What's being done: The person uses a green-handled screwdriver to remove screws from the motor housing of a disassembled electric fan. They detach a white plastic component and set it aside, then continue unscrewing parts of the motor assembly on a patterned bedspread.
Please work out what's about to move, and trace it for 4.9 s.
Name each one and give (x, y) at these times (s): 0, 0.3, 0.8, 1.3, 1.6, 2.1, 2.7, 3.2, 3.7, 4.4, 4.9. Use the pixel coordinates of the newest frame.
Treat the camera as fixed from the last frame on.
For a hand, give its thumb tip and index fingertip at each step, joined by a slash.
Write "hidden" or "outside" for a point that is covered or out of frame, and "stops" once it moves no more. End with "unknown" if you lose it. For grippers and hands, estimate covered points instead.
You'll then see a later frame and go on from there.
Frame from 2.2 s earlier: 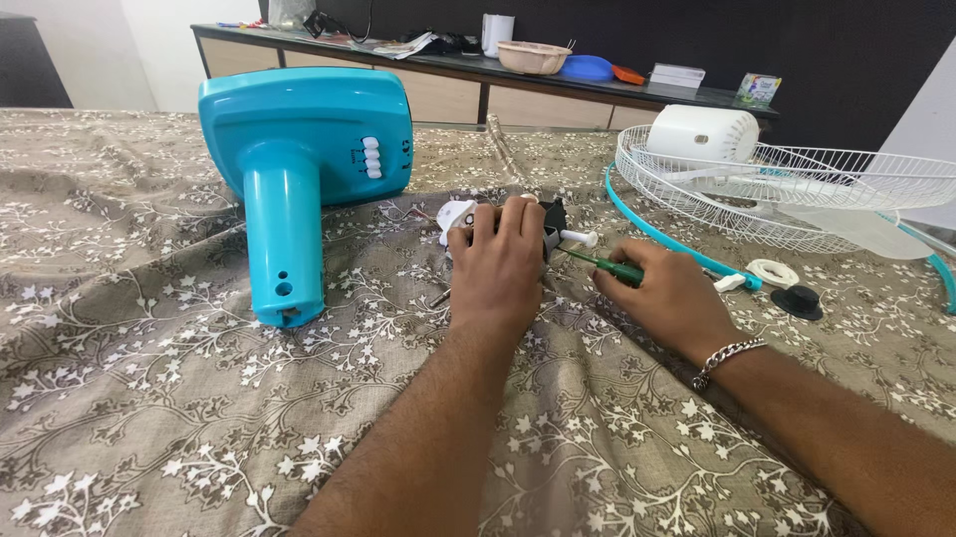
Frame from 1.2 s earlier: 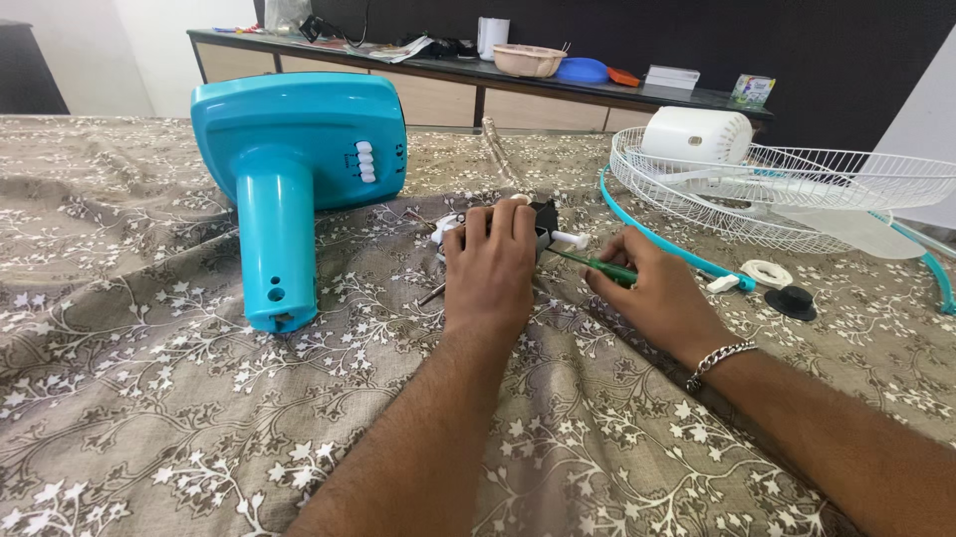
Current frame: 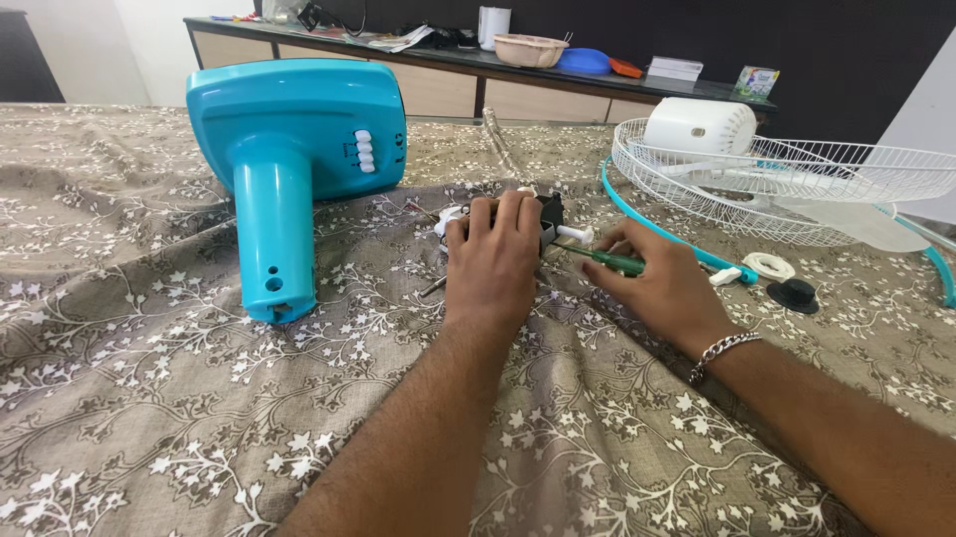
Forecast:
green-handled screwdriver: (606, 258) (605, 256) (606, 257) (604, 256) (604, 255) (602, 255) (597, 261) (601, 258) (608, 235) (641, 208) (654, 214)
fan motor assembly with white bracket: (514, 228) (513, 230) (512, 226) (513, 227) (512, 226) (511, 224) (511, 224) (511, 221) (501, 201) (471, 227) (533, 273)
left hand: (514, 256)/(529, 207) (512, 257)/(528, 207) (511, 258)/(525, 206) (517, 250)/(529, 205) (517, 254)/(529, 209) (512, 252)/(527, 208) (515, 247)/(527, 206) (512, 254)/(526, 208) (517, 253)/(477, 177) (458, 186)/(476, 220) (541, 240)/(526, 271)
right hand: (588, 269)/(606, 256) (597, 258)/(599, 260) (593, 266)/(602, 248) (590, 266)/(596, 246) (596, 250)/(615, 239) (609, 239)/(607, 237) (594, 252)/(610, 291) (592, 256)/(605, 276) (601, 244)/(605, 243) (637, 217)/(636, 200) (664, 204)/(646, 216)

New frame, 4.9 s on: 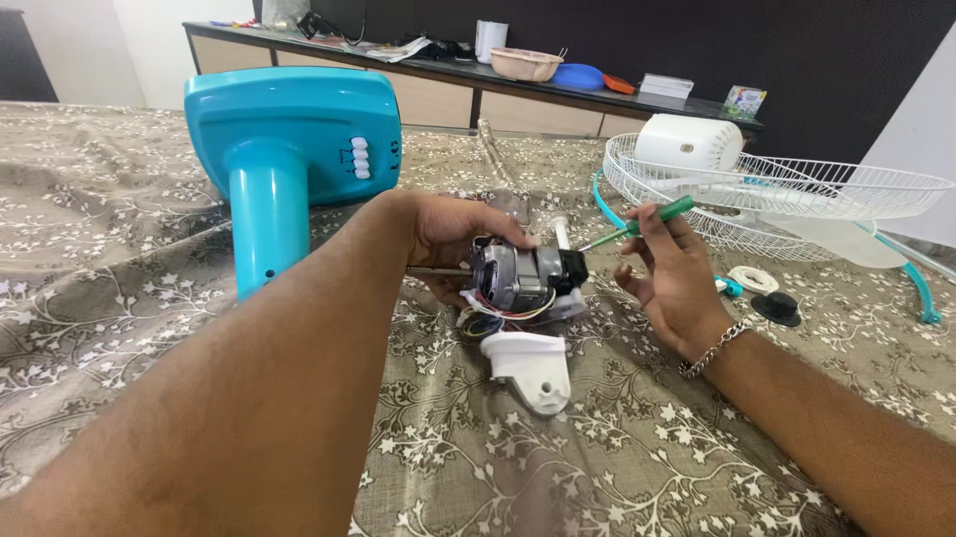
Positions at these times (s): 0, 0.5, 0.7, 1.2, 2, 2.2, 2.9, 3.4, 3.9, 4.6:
green-handled screwdriver: (642, 222) (644, 224) (640, 232) (641, 244) (633, 243) (634, 241) (629, 237) (641, 219) (652, 222) (616, 237)
left hand: (531, 247)/(517, 276) (566, 243)/(548, 241) (571, 294)/(532, 270) (564, 289)/(561, 246) (574, 259)/(570, 241) (573, 260)/(569, 242) (575, 257)/(570, 243) (579, 276)/(570, 244) (512, 275)/(573, 247) (522, 321)/(529, 214)
right hand: (652, 213)/(635, 225) (641, 219)/(638, 224) (632, 225)/(631, 231) (627, 233)/(634, 227) (603, 246)/(616, 235) (600, 251)/(614, 235) (593, 244)/(613, 231) (620, 221)/(652, 196) (644, 215)/(670, 204) (622, 222)/(624, 228)

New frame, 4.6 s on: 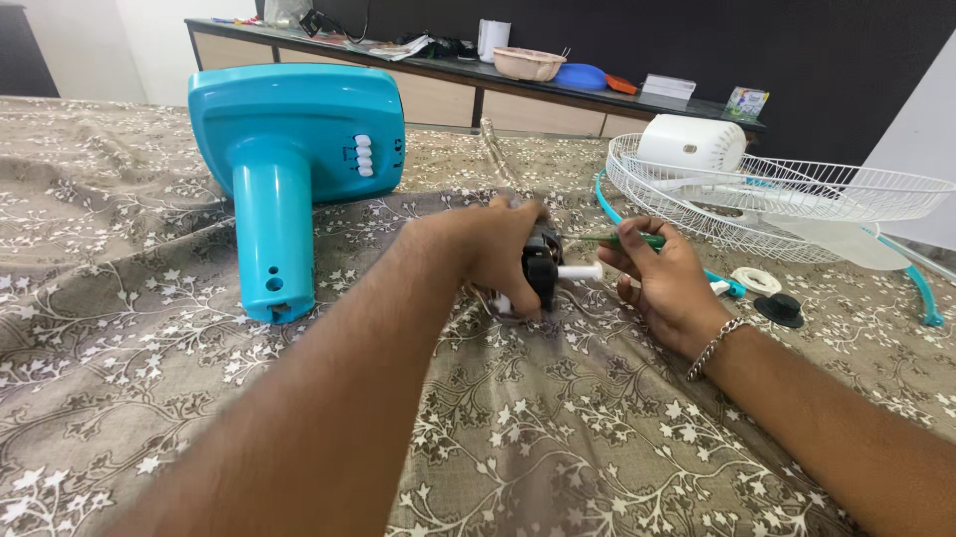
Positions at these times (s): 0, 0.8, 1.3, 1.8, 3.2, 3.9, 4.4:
green-handled screwdriver: (621, 240) (619, 241) (575, 236) (578, 241) (585, 247) stops
fan motor assembly with white bracket: (530, 264) (522, 229) (517, 227) (526, 225) stops
left hand: (527, 323)/(534, 216) (481, 252)/(503, 175) (526, 224)/(480, 214) (521, 231)/(494, 209) (523, 241)/(507, 221) (521, 241)/(507, 228) (518, 241)/(502, 214)
right hand: (628, 225)/(629, 231) (614, 247)/(611, 233) (577, 223)/(582, 246) (590, 240)/(591, 245) (585, 244)/(586, 253) (580, 257)/(594, 265) (571, 261)/(588, 262)

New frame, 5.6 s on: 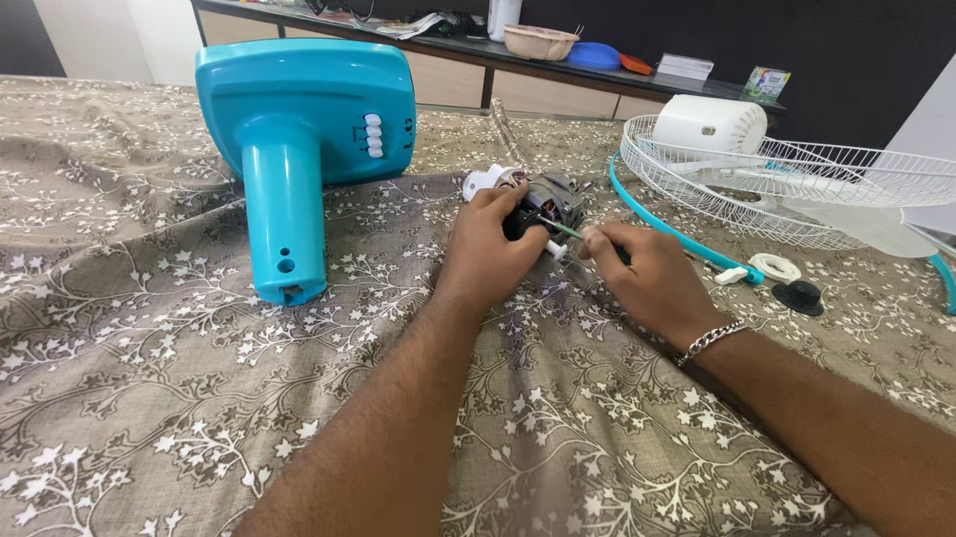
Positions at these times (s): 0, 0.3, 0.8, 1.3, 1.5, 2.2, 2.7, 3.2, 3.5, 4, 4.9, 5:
green-handled screwdriver: (590, 240) (598, 235) (601, 233) (602, 233) (609, 229) (606, 235) (607, 233) (605, 237) (600, 243) (599, 234) (650, 193) (645, 171)
left hand: (541, 230)/(523, 183) (532, 230)/(523, 185) (544, 230)/(531, 193) (549, 233)/(531, 193) (551, 232)/(529, 194) (551, 232)/(530, 194) (546, 229)/(526, 194) (548, 229)/(529, 194) (548, 229)/(530, 194) (555, 236)/(512, 186) (560, 247)/(521, 190) (559, 250)/(529, 192)
right hand: (588, 237)/(587, 254) (582, 242)/(585, 224) (599, 233)/(595, 233) (603, 233)/(600, 243) (597, 241)/(600, 225) (591, 249)/(610, 238) (602, 243)/(600, 238) (598, 249)/(609, 251) (603, 228)/(596, 263) (600, 237)/(605, 239) (685, 144)/(662, 156) (670, 133)/(650, 144)

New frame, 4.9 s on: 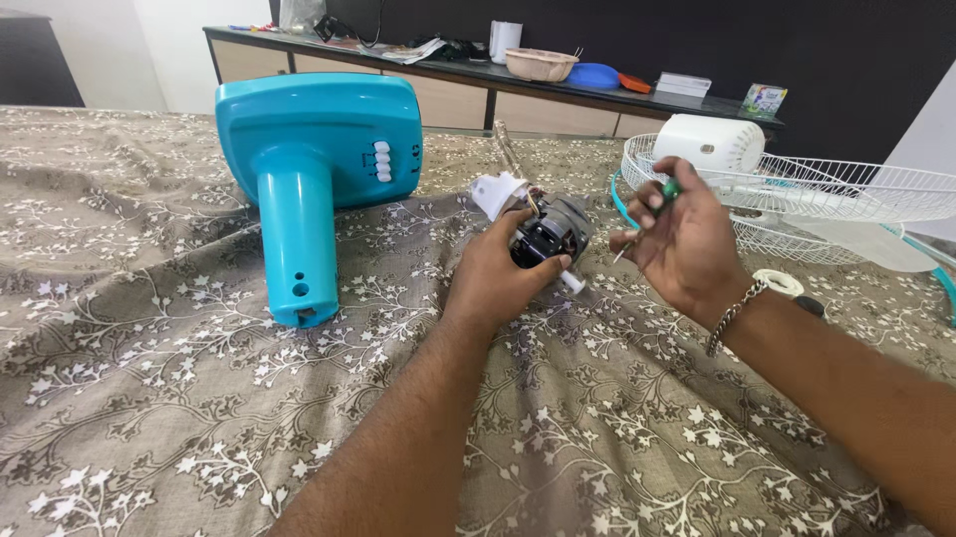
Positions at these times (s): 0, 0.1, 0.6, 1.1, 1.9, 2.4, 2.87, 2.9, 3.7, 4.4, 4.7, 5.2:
green-handled screwdriver: (653, 213) (647, 193) (615, 194) (607, 196) (599, 202) (582, 196) (640, 202) (644, 216) (612, 251) (594, 257) (589, 253) (584, 258)
fan motor assembly with white bracket: (548, 236) (555, 235) (563, 242) (559, 243) (562, 246) (569, 249) (564, 241) (562, 239) (541, 227) (536, 227) (543, 223) (545, 222)
left hand: (566, 268)/(527, 212) (565, 271)/(534, 214) (579, 287)/(555, 209) (579, 280)/(549, 218) (577, 286)/(552, 228) (576, 297)/(561, 230) (583, 277)/(551, 220) (583, 273)/(549, 218) (561, 237)/(522, 213) (513, 232)/(502, 220) (526, 223)/(504, 201) (530, 231)/(511, 220)
right hand: (685, 166)/(663, 178) (670, 157)/(651, 167) (660, 148)/(629, 158) (662, 142)/(618, 176) (636, 149)/(601, 178) (597, 146)/(575, 183) (648, 157)/(626, 172) (653, 168)/(631, 175) (617, 243)/(599, 238) (594, 251)/(582, 260) (589, 257)/(576, 252) (586, 258)/(573, 265)

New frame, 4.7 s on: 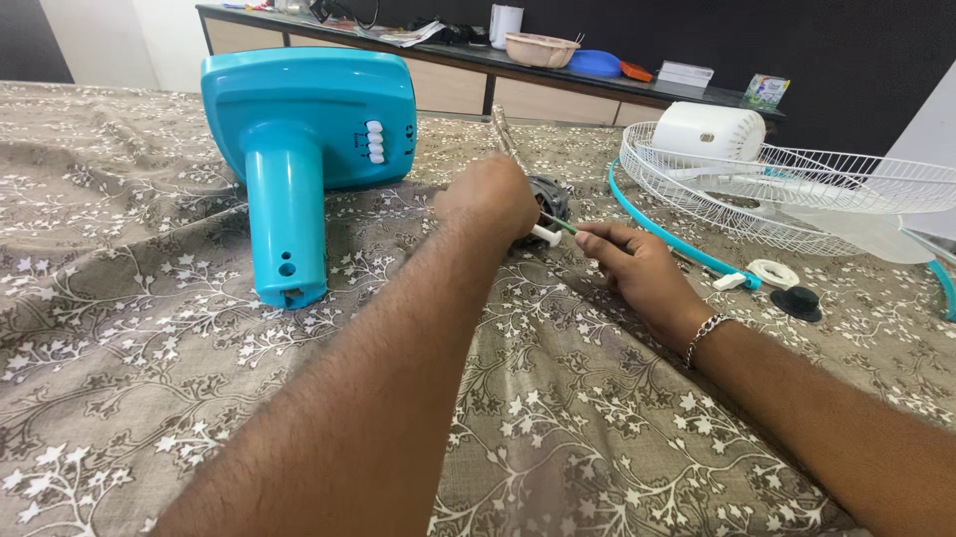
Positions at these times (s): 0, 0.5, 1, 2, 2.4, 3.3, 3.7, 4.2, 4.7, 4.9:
green-handled screwdriver: (583, 237) (578, 242) (572, 248) (579, 246) (578, 251) (583, 248) (578, 250) (594, 239) (588, 243) (603, 242)
left hand: (520, 204)/(498, 182) (524, 213)/(505, 202) (517, 233)/(516, 216) (538, 237)/(513, 219) (534, 240)/(511, 221) (537, 241)/(512, 217) (544, 246)/(511, 214) (531, 245)/(517, 217) (525, 230)/(509, 209) (527, 232)/(512, 212)
right hand: (583, 241)/(570, 236) (580, 242)/(567, 250) (574, 249)/(564, 251) (582, 242)/(579, 250) (583, 243)/(575, 273) (579, 251)/(575, 246) (579, 256)/(577, 261) (597, 235)/(582, 241) (599, 245)/(580, 263) (612, 236)/(594, 257)

